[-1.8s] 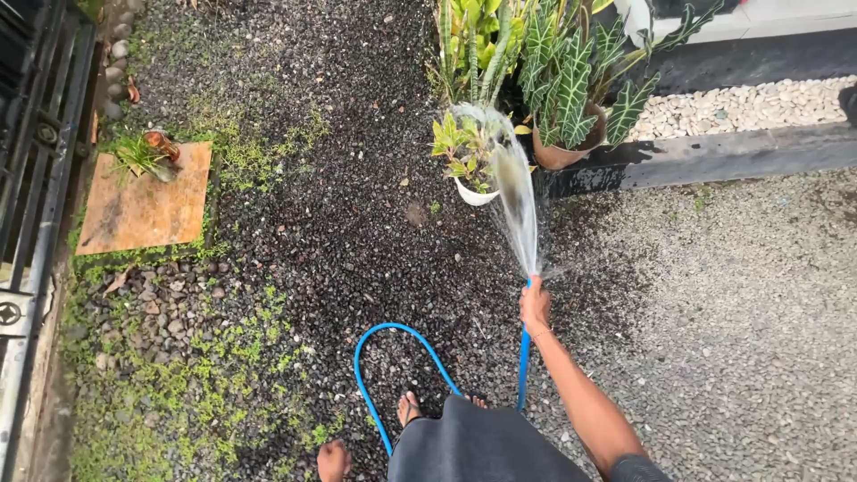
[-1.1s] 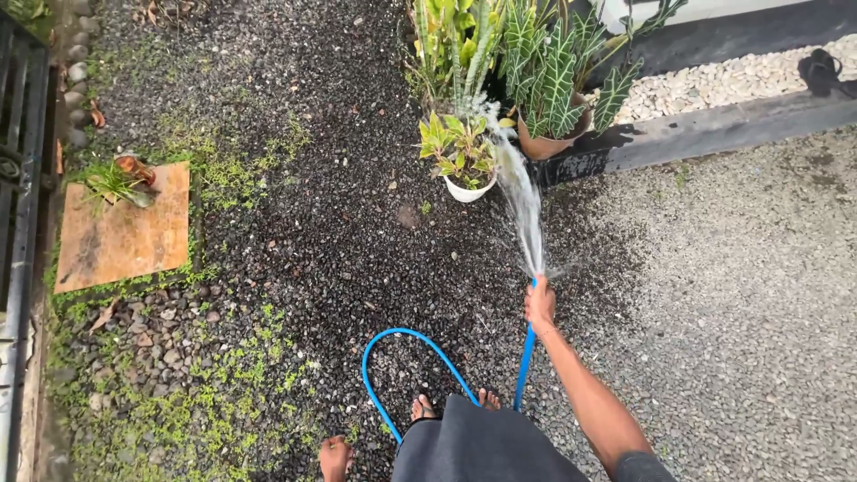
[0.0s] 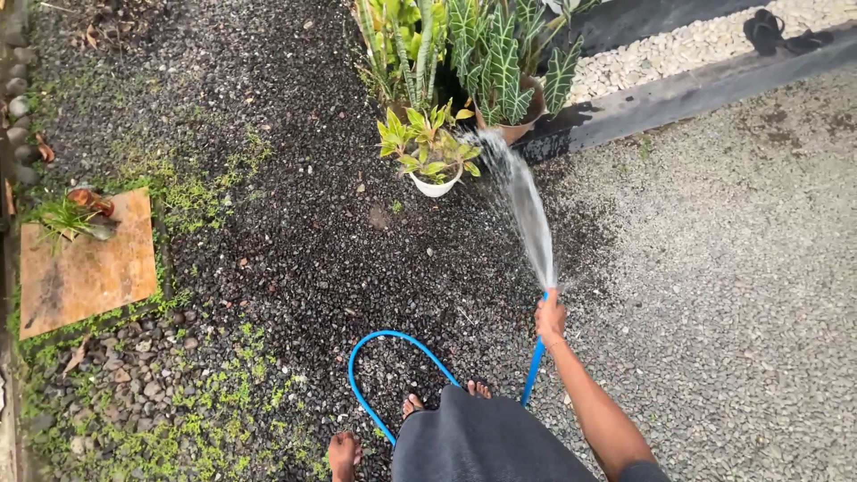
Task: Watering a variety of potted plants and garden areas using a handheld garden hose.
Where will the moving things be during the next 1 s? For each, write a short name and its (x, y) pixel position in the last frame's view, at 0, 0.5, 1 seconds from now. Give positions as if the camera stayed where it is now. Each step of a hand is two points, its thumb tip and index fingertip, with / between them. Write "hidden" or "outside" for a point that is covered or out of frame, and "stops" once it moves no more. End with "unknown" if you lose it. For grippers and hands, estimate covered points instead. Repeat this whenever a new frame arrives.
blue garden hose: (538, 355) (551, 340) (550, 334)
right hand: (551, 286)/(539, 305) (573, 269)/(560, 287) (568, 266)/(555, 285)

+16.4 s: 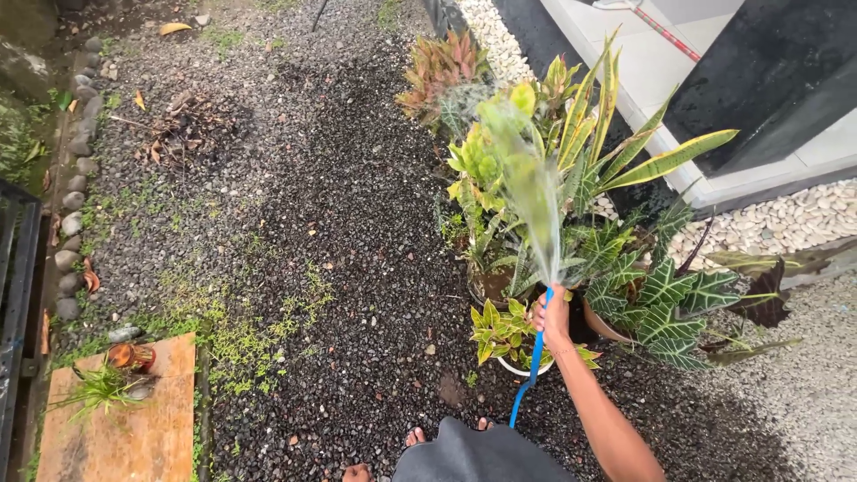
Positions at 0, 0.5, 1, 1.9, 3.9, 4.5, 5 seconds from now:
blue garden hose: (538, 348) (549, 354) (559, 363) (563, 382) (424, 349) (368, 309) (291, 312)
right hand: (555, 282)/(542, 302) (569, 291)/(556, 309) (587, 300)/(575, 318) (596, 319)/(581, 336) (450, 292)/(437, 309) (403, 259)/(387, 273) (318, 257)/(297, 269)

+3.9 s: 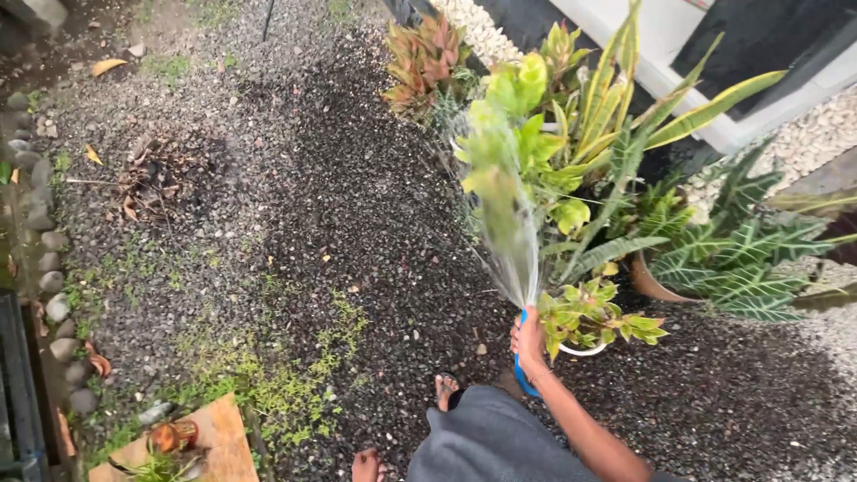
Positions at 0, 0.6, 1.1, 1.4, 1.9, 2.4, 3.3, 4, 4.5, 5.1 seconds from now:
blue garden hose: (520, 372) (452, 346) (373, 369) (324, 392) (354, 426) (363, 480) outside (405, 467) (401, 437) (401, 407)
left hand: (370, 436)/(372, 446) (305, 400)/(312, 407) (214, 367)/(214, 380) (205, 382)/(203, 390) (247, 353)/(250, 356) (272, 353)/(275, 356) (294, 348)/(295, 355) (285, 348)/(287, 352) (276, 355)/(277, 360) (272, 358)/(272, 366)
right hand: (529, 306)/(521, 327) (474, 283)/(461, 302) (381, 301)/(363, 320) (367, 332)/(348, 354) (407, 388)/(380, 406) (432, 449)/(400, 460) outside (473, 456)/(446, 455) (465, 411)/(439, 417) (457, 372)/(433, 381)

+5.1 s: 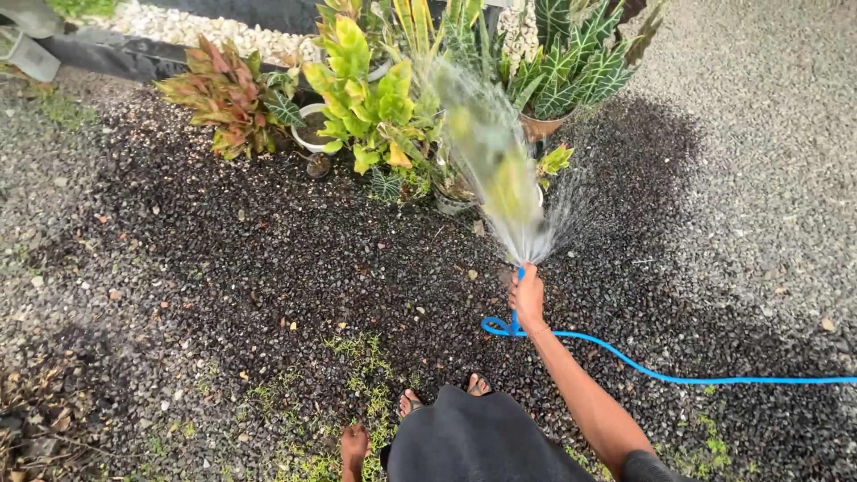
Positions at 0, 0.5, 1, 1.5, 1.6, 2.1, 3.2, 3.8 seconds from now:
blue garden hose: (516, 321) (504, 316) (495, 313) (480, 302) (473, 301) (396, 295) (183, 248) outside
left hand: (361, 420)/(366, 426) (359, 427)/(363, 433) (360, 438)/(365, 442) (376, 459)/(383, 462) (379, 467)/(373, 468) outside (228, 277)/(212, 268) (78, 201)/(81, 204)
right hand: (526, 263)/(519, 283) (509, 255)/(501, 275) (495, 248)/(489, 271) (466, 240)/(466, 262) (453, 238)/(454, 261) (328, 233)/(335, 254) (64, 185)/(82, 206) outside

